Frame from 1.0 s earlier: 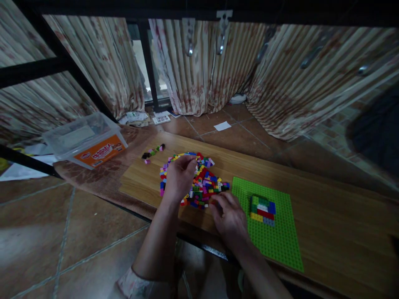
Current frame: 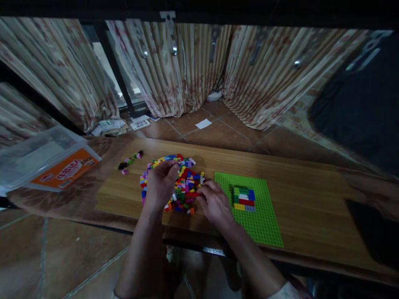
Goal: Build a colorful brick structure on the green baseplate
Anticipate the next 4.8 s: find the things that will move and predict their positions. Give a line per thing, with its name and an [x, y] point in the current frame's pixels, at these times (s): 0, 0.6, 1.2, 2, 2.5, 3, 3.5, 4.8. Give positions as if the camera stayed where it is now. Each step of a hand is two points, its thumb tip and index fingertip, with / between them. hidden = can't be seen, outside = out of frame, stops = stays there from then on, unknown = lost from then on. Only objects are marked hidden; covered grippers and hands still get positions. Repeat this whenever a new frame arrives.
small orange brick: hidden hidden [258, 192] [246, 195] [246, 196] stops
left hand: [180, 166]/[180, 165] [160, 162]/[161, 159] [225, 193]/[229, 188] [239, 195]/[239, 184] [241, 195]/[240, 183] [240, 196]/[241, 185] [210, 175]/[208, 167] [138, 160]/[139, 158]
right hand: [199, 196]/[195, 197] [191, 216]/[188, 214] [258, 197]/[255, 192] [252, 197]/[250, 189] [253, 192]/[250, 187] [248, 192]/[249, 187] [259, 187]/[257, 183] [182, 205]/[179, 201]

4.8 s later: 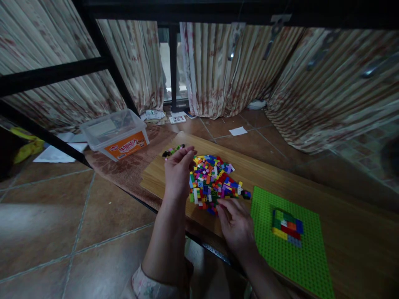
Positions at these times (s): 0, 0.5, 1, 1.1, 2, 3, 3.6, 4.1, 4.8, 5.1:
small light blue brick: hidden hidden hidden hidden [276, 210] [290, 220] [286, 219] stops
left hand: [196, 152]/[195, 150] [194, 151]/[193, 150] [185, 150]/[185, 147] [184, 149]/[184, 147] [271, 198]/[268, 201] [276, 216]/[281, 213] [276, 220]/[276, 213] stops
right hand: [219, 207]/[216, 202] [249, 198]/[246, 193] [206, 183]/[202, 177] [201, 182]/[199, 179] [275, 215]/[275, 213] [292, 223]/[289, 215] [287, 224]/[288, 215] [288, 223]/[286, 217] [290, 222]/[284, 223] [307, 220]/[304, 212]

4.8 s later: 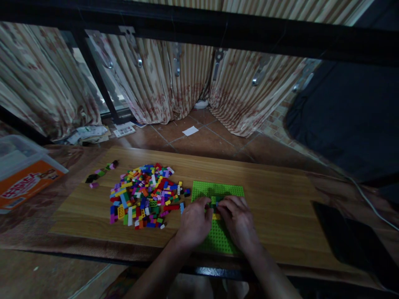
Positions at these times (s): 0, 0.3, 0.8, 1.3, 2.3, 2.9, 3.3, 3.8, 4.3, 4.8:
left hand: [210, 209]/[212, 203] [209, 210]/[212, 203] [208, 211]/[212, 204] [180, 192]/[185, 189] [140, 181]/[144, 178] [134, 180]/[139, 178] [137, 180]/[140, 177] [172, 197]/[178, 193] [183, 203]/[188, 205] [181, 210]/[184, 220]
right hand: [219, 206]/[217, 209] [229, 200]/[229, 193] [218, 200]/[216, 195] [219, 201]/[218, 194] [168, 219]/[165, 214] [168, 223]/[167, 221] [161, 227]/[158, 218] [182, 202]/[180, 200] [185, 203]/[183, 200] [186, 199]/[185, 203]

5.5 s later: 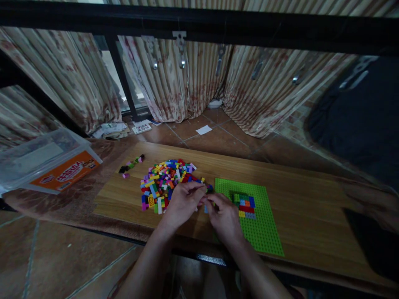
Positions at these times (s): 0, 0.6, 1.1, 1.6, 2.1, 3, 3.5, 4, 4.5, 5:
long light blue brick: [206, 208] [206, 208] [206, 208] [206, 208] [208, 208] [214, 208] [242, 207] stops
small lime green brick: [225, 199] [237, 201] stops
left hand: [208, 189]/[210, 193] [236, 204]/[239, 204] [236, 202]/[238, 204] [235, 202]/[238, 204] [221, 192]/[225, 193] [205, 183]/[207, 185] [237, 207]/[241, 208] [237, 206]/[241, 207] [232, 202]/[236, 202] [235, 199]/[235, 200]
right hand: [208, 200]/[202, 200] [257, 196]/[254, 195] [252, 196]/[250, 195] [239, 199]/[246, 193] [252, 195]/[252, 191] [214, 214]/[211, 201] [251, 209]/[246, 206] [251, 205]/[246, 206] [258, 201]/[257, 199] [250, 200]/[253, 198]

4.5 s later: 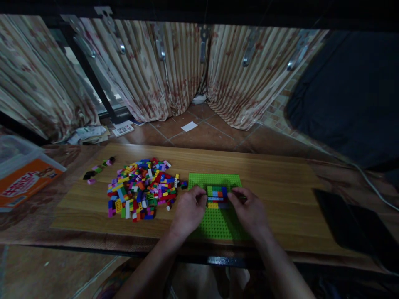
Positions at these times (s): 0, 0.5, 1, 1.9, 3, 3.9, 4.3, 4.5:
long red brick: hidden hidden hidden hidden [172, 198] [214, 205] [213, 201] [213, 200]
left hand: [205, 197]/[209, 197] [208, 194]/[208, 195] [208, 195]/[209, 195] [98, 165]/[106, 163] [125, 169]/[128, 168] [212, 206]/[213, 207] [206, 201]/[209, 203] [206, 200]/[209, 202]
right hand: [230, 193]/[231, 191] [223, 193]/[228, 190] [222, 194]/[225, 192] [175, 214]/[171, 211] [175, 198]/[171, 199] [222, 208]/[218, 209] [222, 202]/[218, 202] [221, 202]/[218, 200]

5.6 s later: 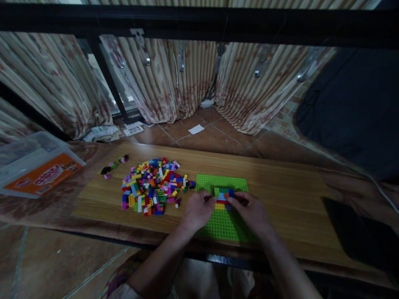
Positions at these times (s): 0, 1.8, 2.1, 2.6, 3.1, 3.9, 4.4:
small pink brick: hidden hidden [225, 196] [237, 201] [231, 201] stops
left hand: [214, 198]/[215, 206] [181, 176]/[186, 182] [198, 190]/[202, 191] [215, 200]/[215, 197] [214, 203]/[214, 199] stops
right hand: [230, 197]/[232, 197] [179, 202]/[176, 197] [227, 197]/[227, 197] [238, 202]/[235, 203] [232, 203]/[232, 203] [232, 199]/[234, 204] [230, 199]/[233, 204]

